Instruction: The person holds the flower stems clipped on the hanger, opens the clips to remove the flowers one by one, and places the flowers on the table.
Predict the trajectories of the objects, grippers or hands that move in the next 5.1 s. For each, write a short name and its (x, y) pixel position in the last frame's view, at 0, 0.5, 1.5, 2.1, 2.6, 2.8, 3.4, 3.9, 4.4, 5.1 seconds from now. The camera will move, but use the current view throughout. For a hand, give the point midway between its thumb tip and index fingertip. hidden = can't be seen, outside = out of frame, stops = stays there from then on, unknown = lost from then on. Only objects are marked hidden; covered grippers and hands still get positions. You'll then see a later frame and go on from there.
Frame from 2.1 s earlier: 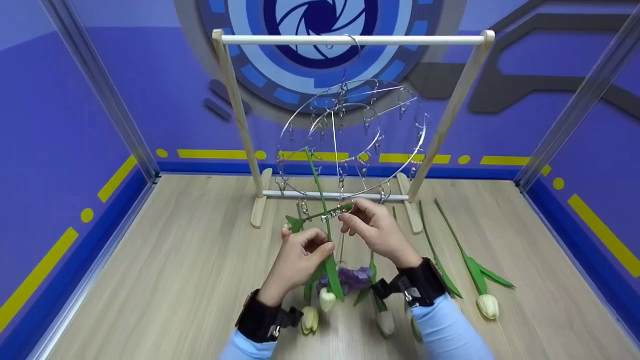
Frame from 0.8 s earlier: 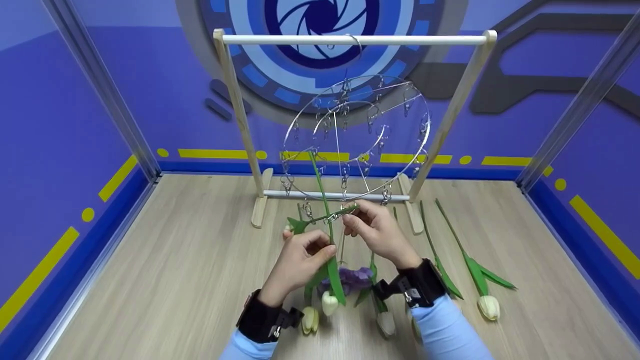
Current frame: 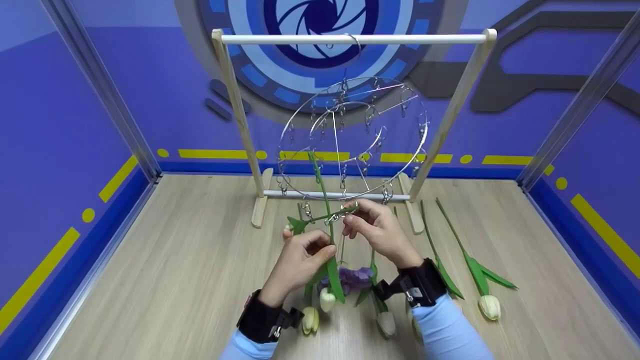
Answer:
white tulip: (331, 240) (331, 241) (330, 241) (326, 241) (326, 241) (326, 241) (326, 241) (321, 240) (308, 238) (292, 239)
left hand: (339, 253) (338, 254) (336, 251) (334, 251) (333, 252) (333, 251) (333, 251) (330, 248) (319, 245) (302, 246)
right hand: (347, 218) (348, 217) (350, 217) (351, 217) (352, 215) (355, 212) (355, 213) (356, 223) (366, 232) (372, 239)

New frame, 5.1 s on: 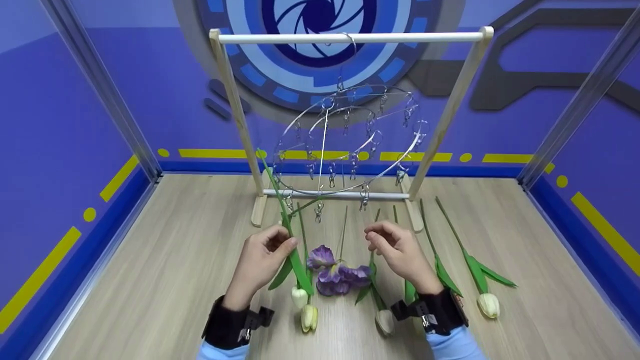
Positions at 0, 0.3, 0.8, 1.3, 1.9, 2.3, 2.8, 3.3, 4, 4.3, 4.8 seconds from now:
white tulip: (290, 237) (285, 239) (280, 242) (277, 243) (274, 247) (274, 250) (274, 253) (276, 257) (279, 264) (281, 266) (288, 270)
left hand: (300, 245) (295, 248) (289, 250) (286, 250) (283, 252) (281, 255) (282, 259) (282, 262) (285, 266) stops
right hand: (371, 237) (371, 241) (369, 243) (365, 245) (362, 248) (361, 249) (359, 250) (356, 253) stops

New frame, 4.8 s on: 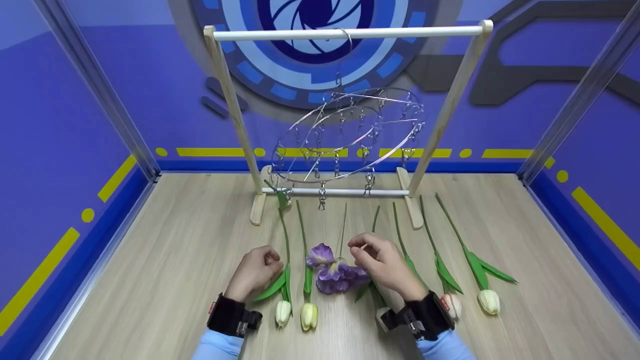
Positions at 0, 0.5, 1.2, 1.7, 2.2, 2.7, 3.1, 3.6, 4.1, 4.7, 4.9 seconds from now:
pale pinkish cream tulip: (278, 193) (278, 193) (278, 193) (278, 193) (272, 188) (281, 189) (284, 195) (290, 202) (287, 213) (281, 224) (281, 224)
left hand: (285, 267) (284, 258) (279, 223) (269, 196) (273, 184) (279, 185) (285, 185) (289, 191) (299, 200) (300, 208) (300, 209)
right hand: (354, 252) (353, 253) (352, 244) (347, 232) (344, 220) (340, 223) (340, 225) (340, 226) (341, 225) (338, 227) (334, 227)

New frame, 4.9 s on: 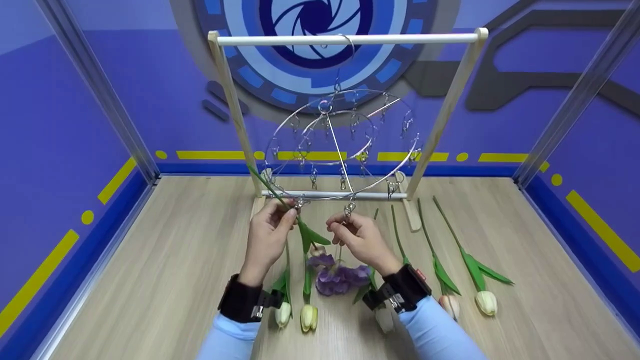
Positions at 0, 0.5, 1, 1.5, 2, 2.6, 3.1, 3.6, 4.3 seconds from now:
pale pinkish cream tulip: (295, 215) (293, 220) (287, 218) (279, 225) (283, 231) (297, 235) (299, 237) (302, 237) (305, 235)
left hand: (300, 211) (298, 214) (292, 211) (284, 210) (287, 217) (303, 225) (307, 227) (311, 230) (318, 250)
right hand: (334, 229) (323, 227) (321, 231) (318, 233) (314, 230) (310, 218) (312, 220) (314, 221) (317, 221)

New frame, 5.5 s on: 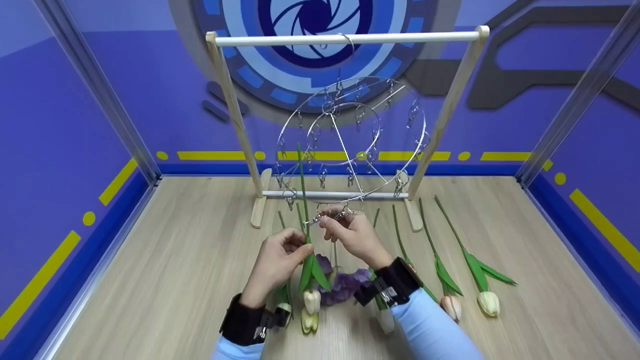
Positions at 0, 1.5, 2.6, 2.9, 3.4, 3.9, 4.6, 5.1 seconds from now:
pale pinkish cream tulip: (308, 238) (305, 238) (302, 238) (302, 238) (301, 237) (298, 236) (284, 233) (268, 231)
left hand: (315, 249) (314, 250) (311, 249) (309, 249) (308, 248) (306, 248) (293, 242) (278, 240)
right hand: (325, 221) (328, 223) (331, 220) (334, 219) (336, 213) (339, 215) (351, 224) (369, 227)

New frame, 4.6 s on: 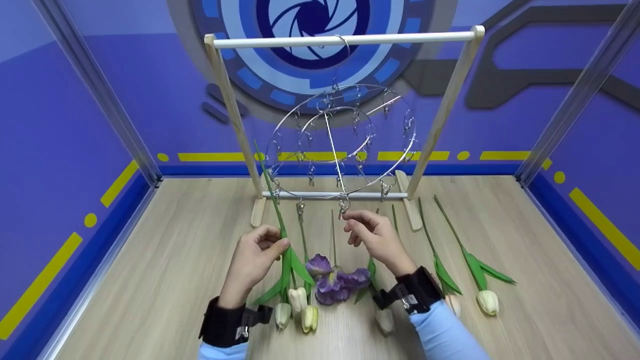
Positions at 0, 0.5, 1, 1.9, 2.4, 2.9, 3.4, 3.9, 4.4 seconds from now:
pale pinkish cream tulip: (283, 233) (268, 231) (256, 235) (249, 246) (251, 254) (256, 262) (260, 267) stops
left hand: (292, 242) (278, 240) (265, 243) (256, 251) (256, 259) (261, 266) (264, 272) stops
right hand: (350, 223) (368, 227) (379, 230) (381, 245) (378, 247) (376, 249) stops

